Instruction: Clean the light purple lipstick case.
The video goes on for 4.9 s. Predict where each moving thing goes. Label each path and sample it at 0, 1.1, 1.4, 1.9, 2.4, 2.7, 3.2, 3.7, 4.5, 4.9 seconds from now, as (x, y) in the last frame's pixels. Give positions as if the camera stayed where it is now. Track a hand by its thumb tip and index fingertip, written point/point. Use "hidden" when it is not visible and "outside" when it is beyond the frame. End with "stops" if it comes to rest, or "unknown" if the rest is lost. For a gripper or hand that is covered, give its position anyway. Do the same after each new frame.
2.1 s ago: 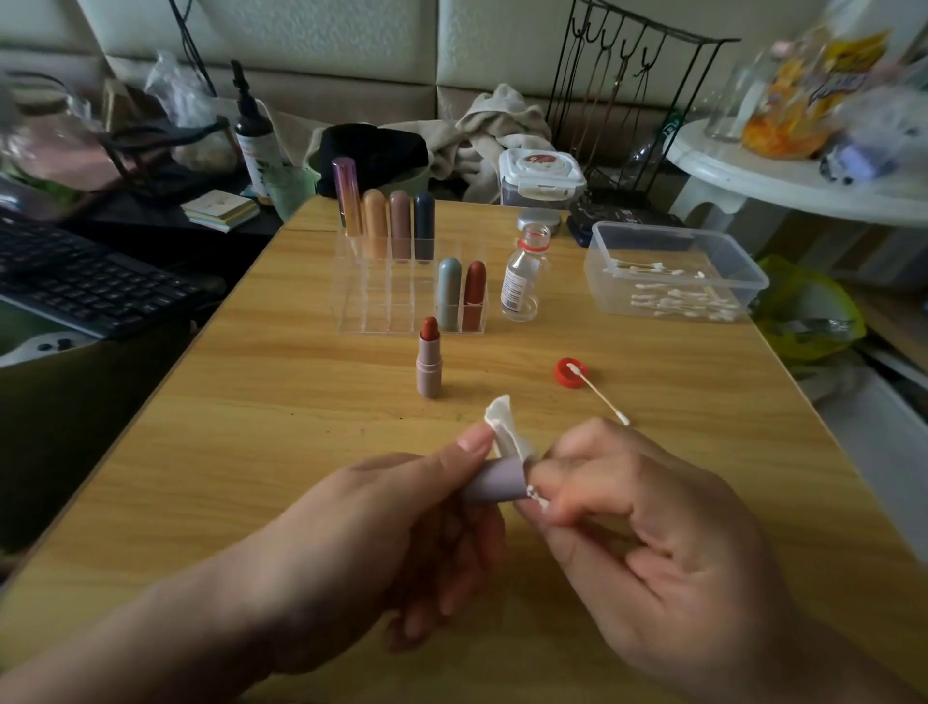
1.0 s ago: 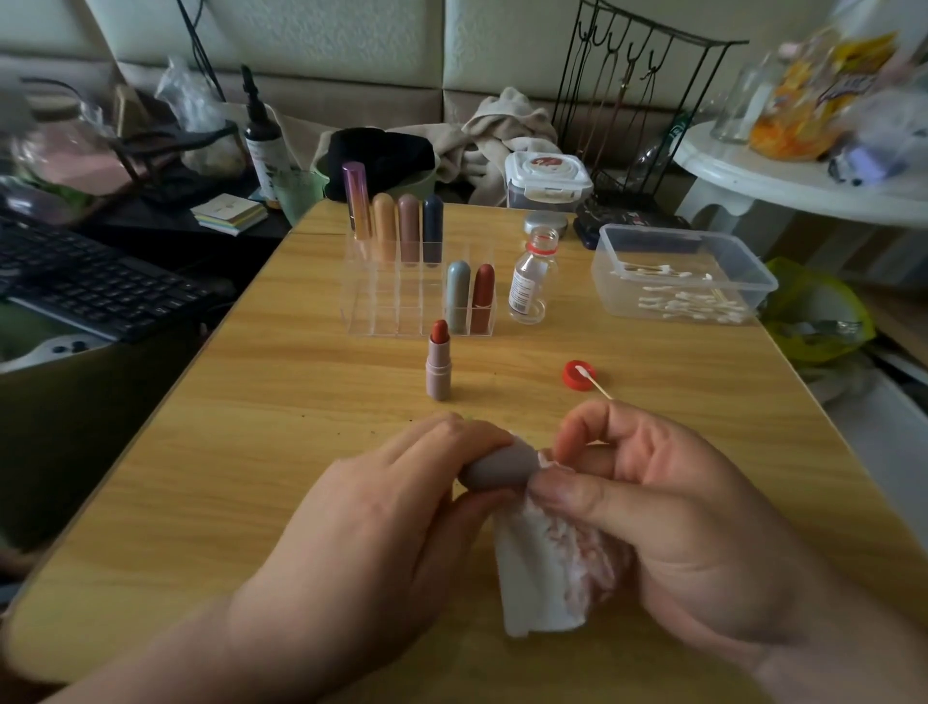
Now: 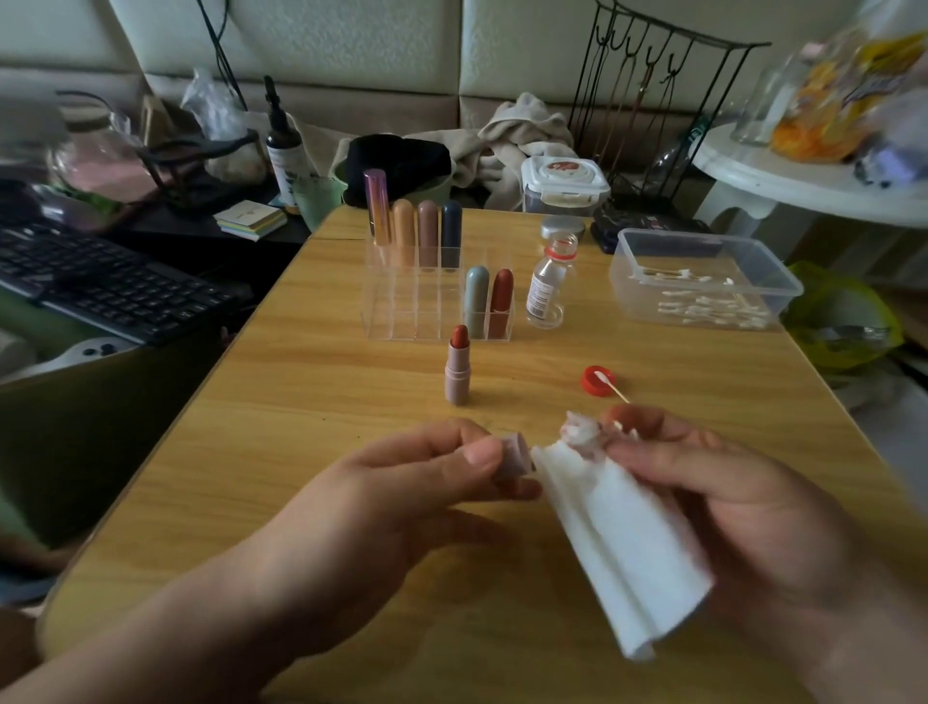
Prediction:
light purple lipstick cap: (509, 456) (367, 356) (374, 355) (416, 344) (503, 388) (519, 379) (514, 376) (502, 386) (498, 376) (434, 352)
light purple lipstick tube: (457, 375) (457, 375) (455, 364) (437, 376) (494, 414) (510, 414) (513, 415) (506, 427) (515, 458) (586, 360)
stained white tissue: (624, 537) (545, 534) stops
left hand: (504, 456)/(529, 485) (377, 352)/(364, 328) (353, 363)/(378, 361) (448, 389)/(464, 368) (500, 427)/(516, 434) (533, 430)/(536, 430) (536, 421)/(549, 434) (527, 450)/(545, 454) (520, 443)/(546, 437) (438, 383)/(466, 357)
right hand: (611, 486)/(600, 417) (474, 393)/(495, 363) (428, 377)/(447, 377) (396, 402)/(401, 406) (479, 450)/(456, 456) (496, 463)/(483, 463) (482, 491)/(498, 474) (472, 503)/(502, 485) (477, 496)/(507, 479) (587, 381)/(560, 423)

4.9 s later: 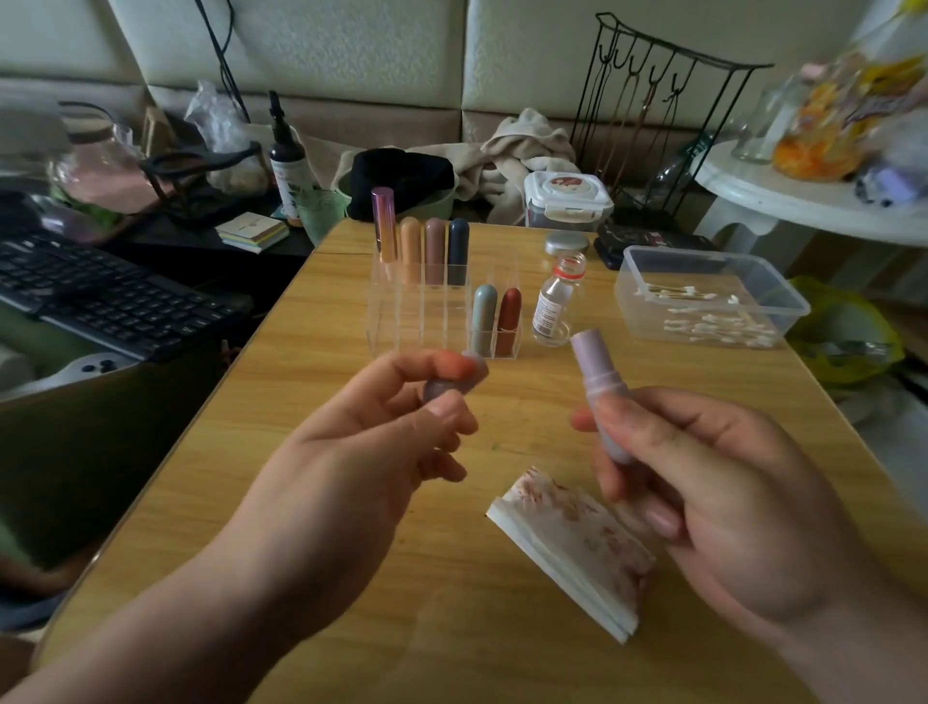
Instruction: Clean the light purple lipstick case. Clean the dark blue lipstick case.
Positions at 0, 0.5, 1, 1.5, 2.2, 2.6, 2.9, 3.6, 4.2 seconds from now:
light purple lipstick cap: (450, 383) (491, 429) (492, 435) (478, 425) (489, 426) (490, 418) (449, 362) (458, 267) (458, 303)
light purple lipstick tube: (605, 392) (553, 474) (526, 476) (520, 496) (524, 494) (516, 492) (449, 403) (452, 304) (455, 339)
left hand: (454, 416)/(482, 388) (459, 407)/(509, 411) (471, 395)/(535, 432) (439, 364)/(484, 450) (517, 477)/(506, 466) (512, 469)/(524, 462) (464, 425)/(479, 398) (390, 315)/(388, 330) (409, 323)/(404, 344)
right hand: (610, 416)/(578, 455) (552, 507)/(543, 532) (525, 488)/(535, 537) (515, 473)/(472, 467) (515, 535)/(499, 506) (519, 507)/(502, 486) (445, 417)/(433, 318) (444, 269)/(448, 251) (454, 231)/(465, 189)

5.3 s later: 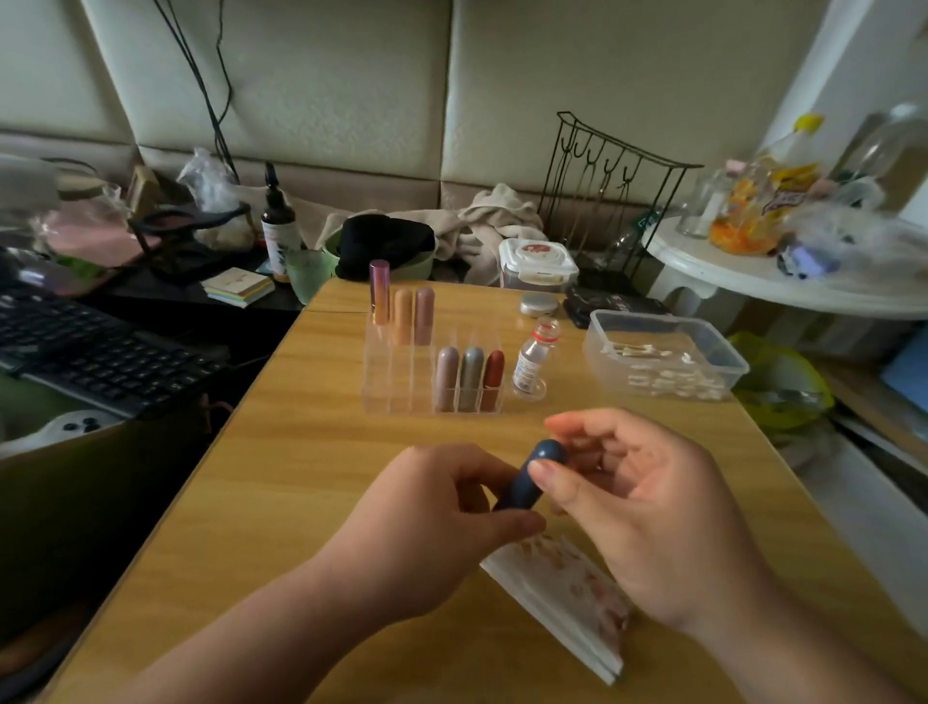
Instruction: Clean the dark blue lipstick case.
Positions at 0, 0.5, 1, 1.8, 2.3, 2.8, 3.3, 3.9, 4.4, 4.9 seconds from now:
dark blue lipstick cap: (545, 459) (637, 386) (576, 448) (482, 503) (433, 463) (425, 446) (454, 436) (445, 452) (450, 455) (457, 459)
dark blue lipstick tube: (518, 496) (492, 455) (491, 455) (502, 452) (491, 456) (496, 453) (515, 431) (510, 435) (537, 482) (558, 518)
left hand: (547, 515)/(531, 500) (515, 473)/(505, 453) (515, 470)/(498, 438) (514, 530)/(493, 500) (450, 468)/(439, 405) (431, 444)/(418, 435) (457, 447)/(454, 412) (460, 465)/(456, 408) (554, 506)/(533, 476) (572, 513)/(574, 506)
right hand: (533, 472)/(544, 431) (670, 389)/(640, 361) (603, 458)/(574, 432) (498, 521)/(480, 518) (484, 475)/(496, 433) (463, 465)/(483, 468) (483, 446)/(493, 451) (477, 456)/(501, 457) (508, 538)/(539, 534) (511, 564)/(559, 558)

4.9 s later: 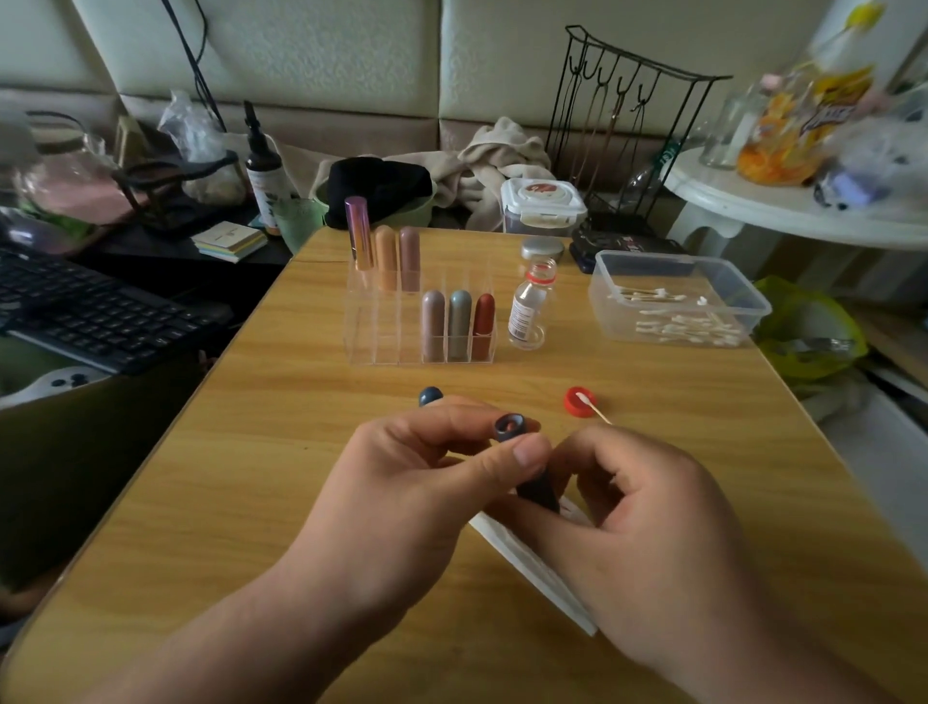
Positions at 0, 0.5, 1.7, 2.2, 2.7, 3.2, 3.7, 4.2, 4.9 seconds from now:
stained white tissue: (536, 569) (536, 569) (536, 569) (538, 543) (567, 541) (583, 538) (611, 480) (577, 523) (589, 553)
dark blue lipstick tube: (525, 464) (527, 460) (505, 449) (475, 458) (514, 483) (509, 471) (482, 454) (533, 459) (545, 472)
left hand: (544, 459)/(549, 453) (551, 450)/(545, 452) (544, 483)/(549, 464) (516, 497)/(492, 475) (543, 533)/(547, 512) (551, 527)/(554, 503) (534, 490)/(508, 460) (582, 514)/(579, 495) (576, 528)/(573, 509)
right hand: (478, 515)/(535, 508) (484, 515)/(538, 518) (488, 541)/(475, 510) (522, 504)/(527, 457) (556, 478)/(565, 489) (553, 466)/(521, 469) (598, 417)/(597, 430) (545, 462)/(533, 466) (613, 535)/(566, 484)

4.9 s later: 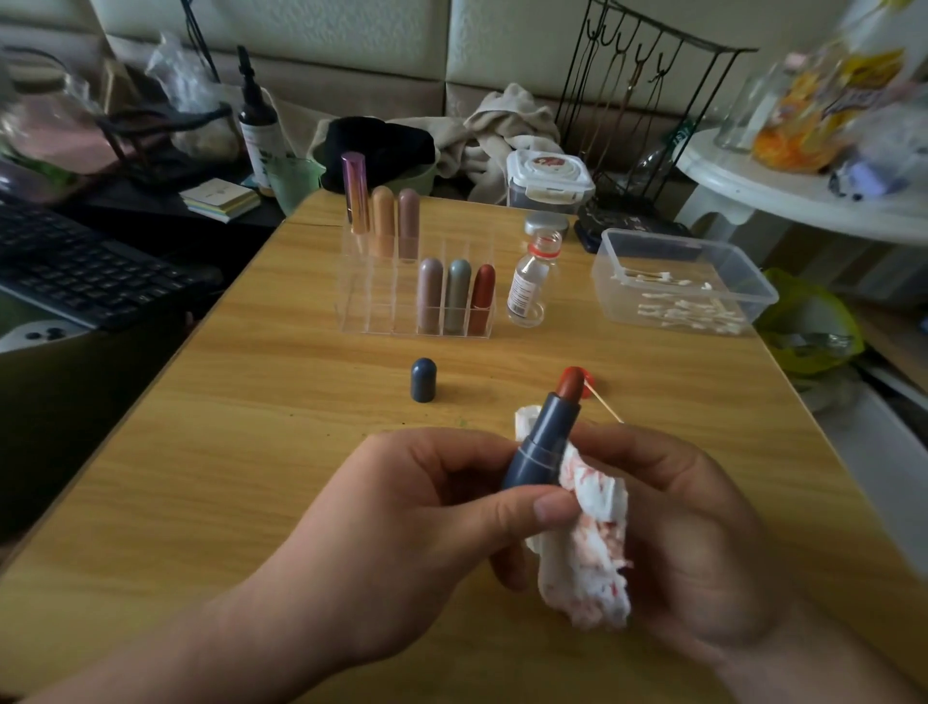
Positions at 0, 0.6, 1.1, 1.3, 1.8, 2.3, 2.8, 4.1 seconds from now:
stained white tissue: (583, 531) (605, 538) (580, 524) (598, 516) (602, 522) (581, 520) (579, 517) (574, 527)
dark blue lipstick tube: (542, 446) (571, 484) (578, 472) (590, 462) (594, 468) (580, 471) (574, 472) (558, 473)
left hand: (570, 505)/(567, 487) (548, 499)/(585, 539) (571, 546)/(561, 455) (548, 490)/(574, 495) (550, 486)/(578, 511) (536, 474)/(555, 493) (560, 495)/(546, 476) (570, 520)/(558, 470)
right hand: (612, 514)/(562, 460) (562, 495)/(565, 470) (585, 517)/(581, 472) (590, 500)/(589, 466) (598, 505)/(597, 464) (579, 502)/(582, 469) (564, 511)/(575, 471) (581, 497)/(576, 458)

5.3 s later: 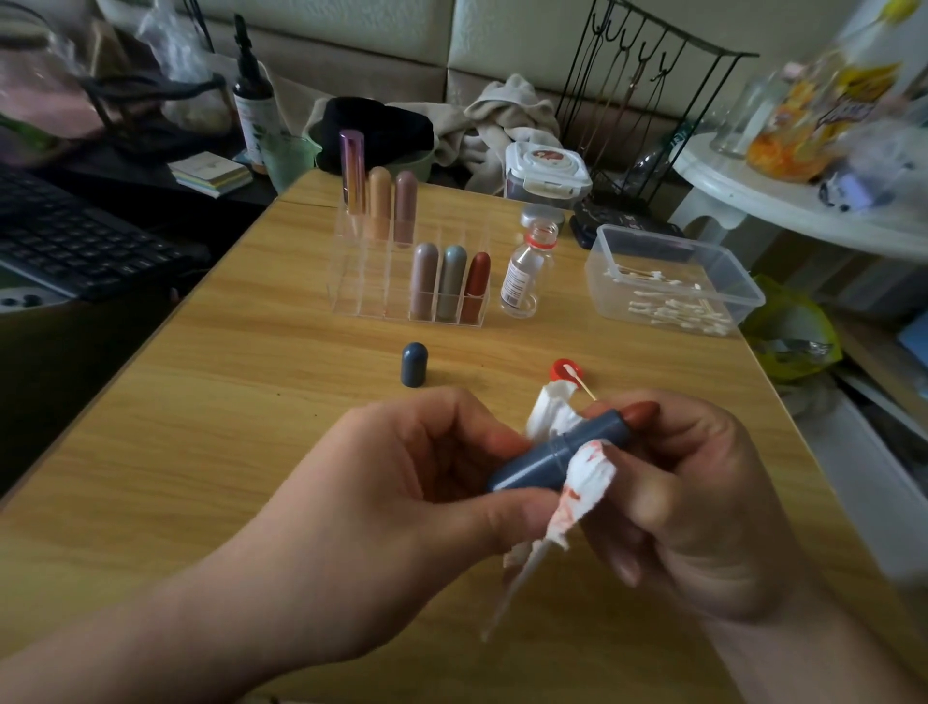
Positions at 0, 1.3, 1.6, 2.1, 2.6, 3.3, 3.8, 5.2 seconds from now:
stained white tissue: (574, 491) (563, 491) (567, 487) (561, 495) (533, 518) (541, 499) (529, 529) (542, 551)
dark blue lipstick cap: (413, 364) (413, 364) (413, 364) (413, 364) (413, 364) (413, 364) (413, 364) (454, 473)
dark blue lipstick tube: (558, 456) (557, 456) (532, 468) (521, 469) (515, 433) (428, 285) (457, 347) (478, 349)
left hand: (573, 507)/(546, 462) (560, 508)/(576, 480) (553, 512)/(540, 469) (561, 523)/(530, 473) (543, 489)/(516, 471) (457, 316)/(451, 289) (474, 371)/(467, 343) (505, 558)/(479, 485)
right hand: (564, 467)/(564, 454) (586, 483)/(589, 456) (587, 495)/(579, 457) (554, 486)/(567, 455) (509, 459)/(469, 438) (550, 469)/(518, 451) (531, 478)/(518, 488) (538, 490)/(534, 496)

